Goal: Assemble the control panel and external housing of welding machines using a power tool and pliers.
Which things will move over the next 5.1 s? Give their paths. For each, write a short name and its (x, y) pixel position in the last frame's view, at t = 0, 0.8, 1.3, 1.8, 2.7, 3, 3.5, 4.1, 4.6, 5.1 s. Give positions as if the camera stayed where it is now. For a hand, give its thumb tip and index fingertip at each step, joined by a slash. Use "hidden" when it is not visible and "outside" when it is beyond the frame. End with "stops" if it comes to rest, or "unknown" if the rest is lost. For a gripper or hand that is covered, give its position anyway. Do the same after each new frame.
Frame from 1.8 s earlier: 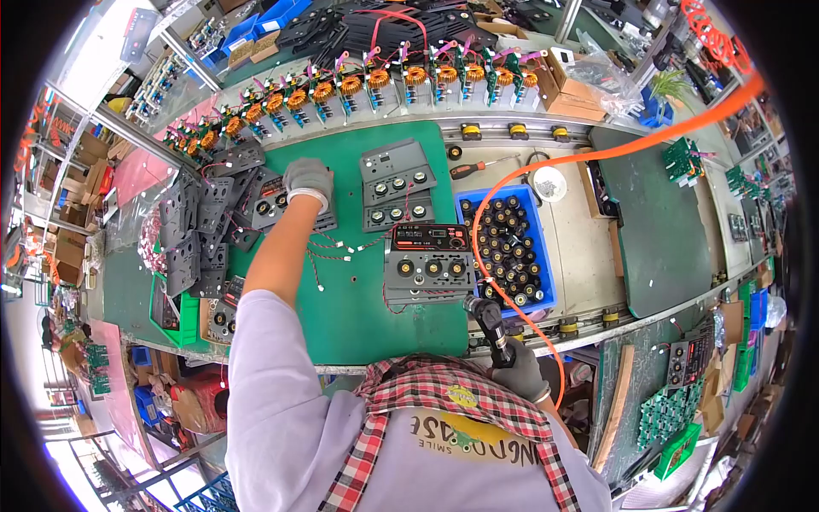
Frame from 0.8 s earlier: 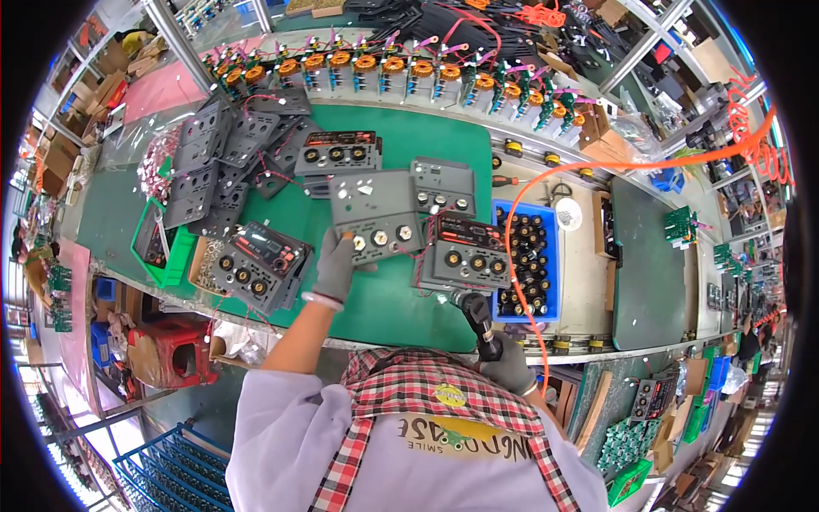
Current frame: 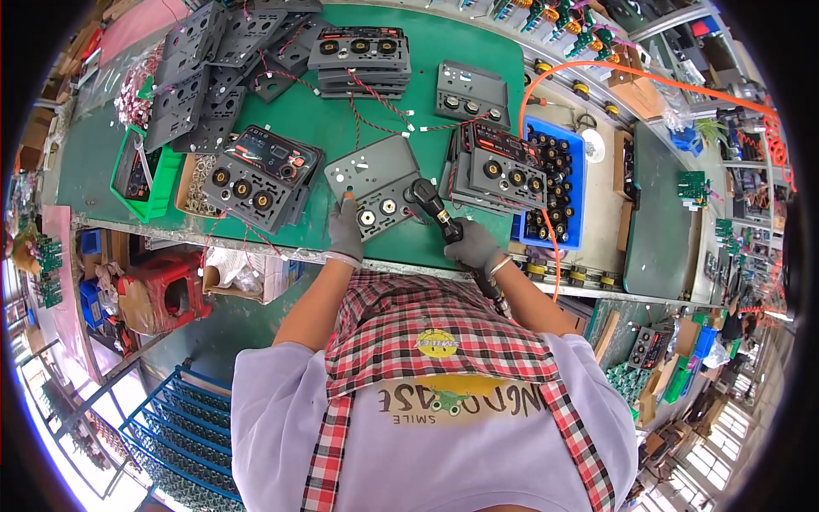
black pneumatic ratchet wrench: (448, 228) (442, 231) (430, 231) (428, 232) (420, 228) (460, 222) (495, 237) (510, 257) (524, 276) (476, 233)
grey welder control panel: (376, 186) (382, 181) (381, 180) (384, 178) (388, 171) (375, 157) (245, 170) (256, 172) stops
grey welder control panel: (471, 95) (471, 95) (471, 95) (471, 95) (471, 95) (471, 95) (471, 95) (471, 95) (479, 69) (381, 186)
left hand: (351, 193)/(354, 193) (350, 191)/(357, 191) (349, 193)/(355, 191) (352, 191)/(358, 190) (357, 186)/(366, 188) (350, 178)/(349, 170) (284, 193)/(272, 176) (431, 111)/(422, 100) (450, 69)/(444, 65) (346, 191)/(350, 186)
right hand: (448, 253)/(453, 238) (446, 257)/(449, 234) (432, 256)/(436, 237) (433, 259)/(434, 239) (426, 258)/(427, 244) (461, 261)/(453, 232) (494, 271)/(491, 249) (505, 290)/(511, 262) (515, 309)/(520, 286) (475, 262)/(477, 233)

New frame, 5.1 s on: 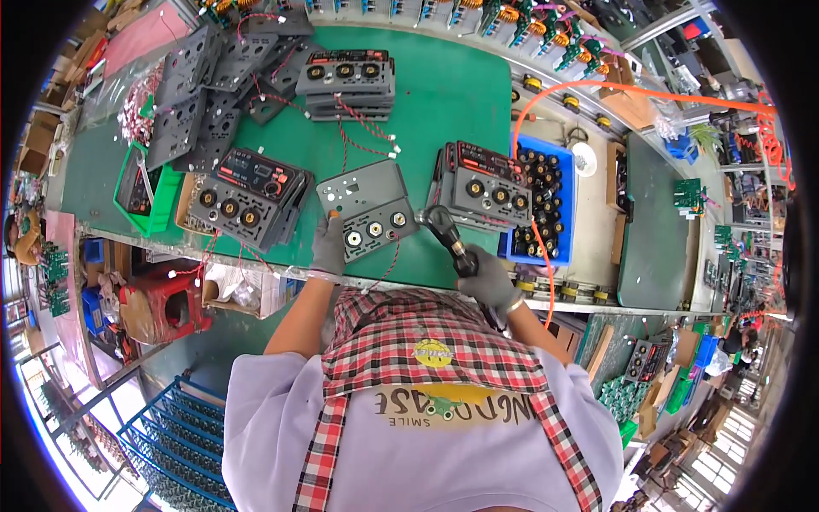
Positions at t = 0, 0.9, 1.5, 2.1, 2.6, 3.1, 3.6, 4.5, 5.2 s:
black pneumatic ratchet wrench: (459, 253) (431, 248) (421, 253) (420, 253) (408, 260) (451, 234) (640, 144) (649, 15) hidden
grey welder control panel: (367, 209) (376, 203) (376, 204) (380, 208) (390, 184) (495, 152) (418, 178) (380, 214) (395, 210)
left hand: (334, 213)/(339, 208) (345, 211)/(353, 208) (346, 213)/(356, 210) (347, 213)/(354, 211) (346, 208)/(350, 192) (421, 190)/(395, 162) (356, 206)/(349, 184) (413, 232)/(395, 220) (416, 181)/(403, 167)
right hand: (459, 282)/(461, 253) (433, 273)/(438, 254) (426, 278)/(429, 261) (428, 278)/(430, 260) (420, 299)/(420, 260) (468, 281)/(465, 245) (624, 154)/(624, 149) (662, 44)/(657, 28) (547, 221)/(542, 210)

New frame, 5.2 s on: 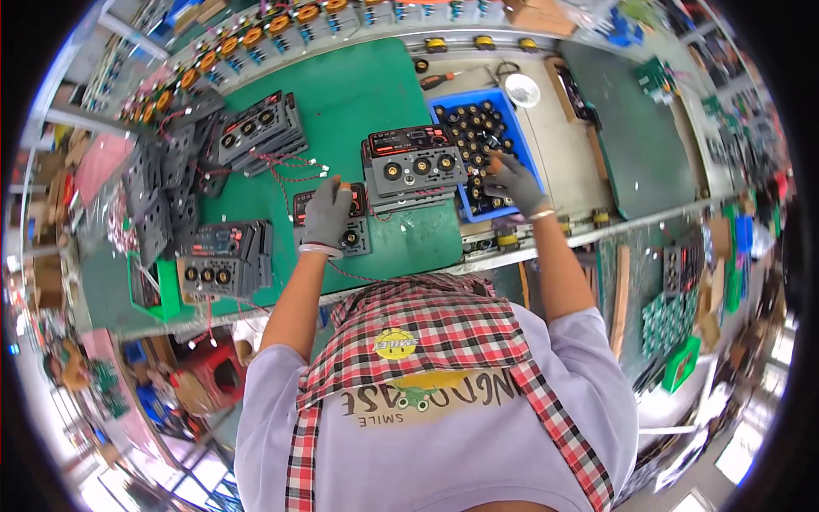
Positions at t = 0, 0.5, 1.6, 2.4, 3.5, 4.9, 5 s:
grey welder control panel: (415, 159) (415, 159) (403, 161) (404, 199) (405, 200) (428, 85) (427, 82)
green-handled pliers: (666, 382) (666, 382) (666, 382) (666, 382) (658, 374) (487, 203) (488, 199)
left hand: (346, 186)/(335, 179) (313, 230)/(289, 218) (367, 166)/(365, 163) (352, 209)/(356, 206) (359, 193)/(329, 201) (365, 141)/(351, 107) (362, 139)/(347, 105)
right hand: (494, 164)/(489, 155) (475, 201)/(473, 190) (432, 143)/(428, 146) (503, 213)/(506, 206) (640, 369)/(639, 378) (496, 271)/(463, 236) (496, 266)/(461, 230)

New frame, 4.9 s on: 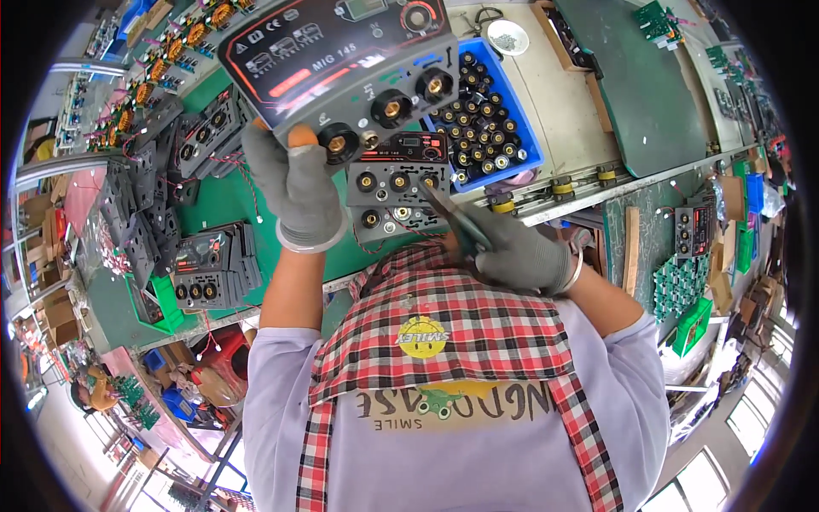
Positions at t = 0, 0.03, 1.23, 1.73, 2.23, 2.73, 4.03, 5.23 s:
grey welder control panel: (346, 70) (345, 67) outside (318, 86) (323, 60) (323, 60) hidden hidden
grey welder control panel: (398, 169) (398, 169) (398, 169) (398, 169) (398, 169) (396, 117) (324, 65) (317, 66)
grey welder control panel: (398, 219) (398, 219) (398, 219) (398, 219) (398, 219) (398, 219) (398, 219) (380, 143)
green-handled pliers: (454, 218) (455, 214) hidden (430, 197) (446, 151) (407, 145) (505, 174) (370, 191)
left hand: (305, 142)/(285, 102) (301, 141)/(279, 101) (195, 115)/(194, 72) (304, 99)/(304, 94) (366, 158)/(346, 157) (351, 156)/(347, 127) (292, 65)/(295, 66) (347, 177)/(344, 143)
right hand: (486, 263)/(447, 223) (486, 258)/(444, 216) (473, 52)/outside (486, 178)/(474, 156) (475, 193)/(470, 175) (466, 173)/(481, 127) (502, 217)/(506, 188) (462, 177)/(468, 145)

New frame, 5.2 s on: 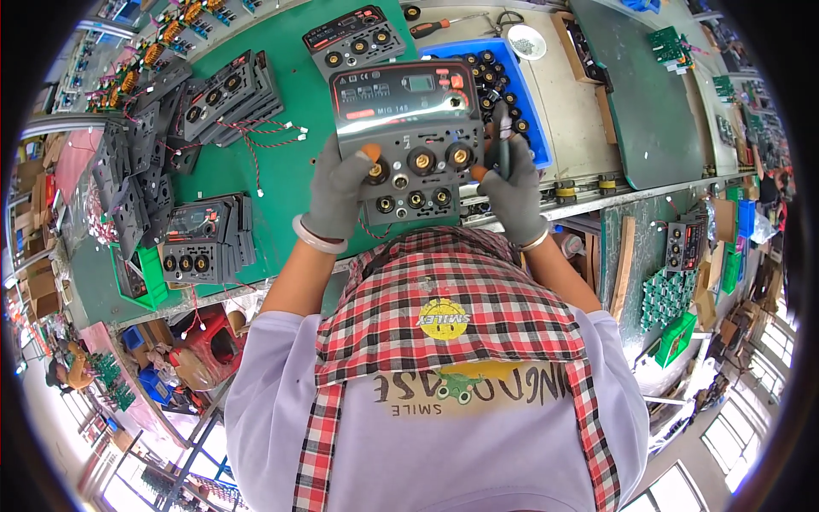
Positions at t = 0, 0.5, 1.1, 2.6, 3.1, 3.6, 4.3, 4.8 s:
grey welder control panel: (408, 124) (388, 47) (420, 58) (426, 53) (343, 43) (349, 39) stops
grey welder control panel: (412, 201) (412, 201) (412, 201) (412, 201) (412, 201) (412, 201) (412, 182) (427, 159)
green-handled pliers: (500, 141) (445, 224) (459, 174) (455, 169) (484, 201) (491, 195) (500, 187) (489, 173)
left hand: (372, 153)/(367, 122) (355, 95)/(352, 68) (392, 119)/(379, 83) (394, 107)/(379, 80) (316, 43)/(317, 43) (324, 69)/(306, 74) (383, 188)/(356, 181) (387, 173)/(375, 156)
right hand: (481, 169)/(489, 139) (474, 256)/(443, 196) (484, 226)/(462, 159) (476, 211)/(453, 170) (496, 236)/(481, 202) (499, 230)/(480, 194) (496, 212)/(487, 184) (491, 198)/(486, 158)

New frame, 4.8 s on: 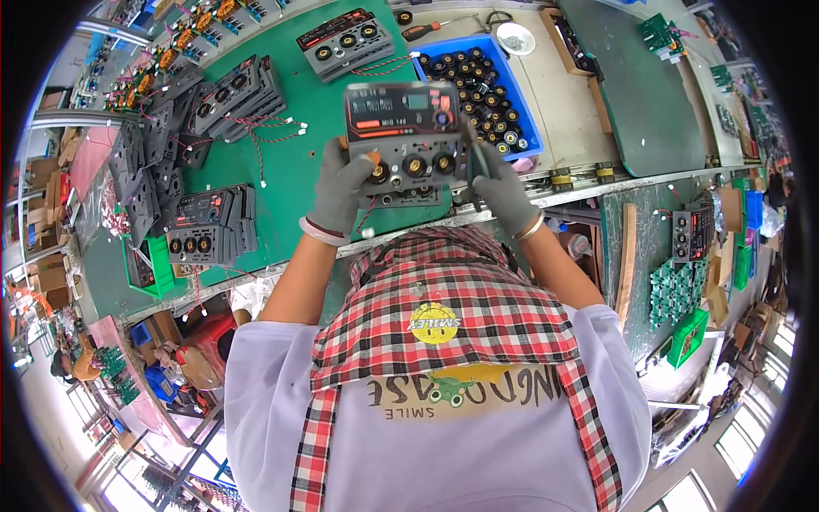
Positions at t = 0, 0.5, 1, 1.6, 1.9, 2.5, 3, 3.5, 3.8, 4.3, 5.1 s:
grey welder control panel: (398, 174) (398, 174) (398, 174) (398, 174) (400, 173) (393, 119) (389, 91) (386, 71) (335, 26) (348, 38) (348, 38)
grey welder control panel: (404, 134) (406, 74) (340, 33) (342, 40) (342, 40) (342, 40) (342, 40) (342, 40) hidden hidden hidden
grey welder control panel: (227, 93) (227, 93) (227, 93) (227, 93) (227, 93) (227, 93) (227, 93) (227, 93) (227, 93) (227, 93) (215, 50)
green-handled pliers: (476, 156) (523, 99) (500, 140) (478, 172) (460, 178) (454, 148) (417, 155) (421, 147) (422, 153) (429, 150) (466, 133)
left hand: (373, 154)/(365, 143) (359, 105)/(355, 83) (309, 37)/(307, 35) (307, 61)/(292, 60) (367, 178)/(352, 173) (377, 141)/(374, 126) (373, 124)/(371, 109) (361, 94)/(361, 82) (303, 34)/(299, 31) (272, 40)/(248, 44) (185, 79)/(186, 81)
right hand: (478, 180)/(473, 143) (521, 144)/(518, 93) (504, 168)/(497, 133) (479, 192)/(475, 167) (461, 196)/(455, 170) (453, 173)/(451, 145) (427, 177)/(420, 155) (423, 165)/(422, 152) (427, 171)/(423, 156) (436, 172)/(427, 156) (457, 151)/(455, 133)

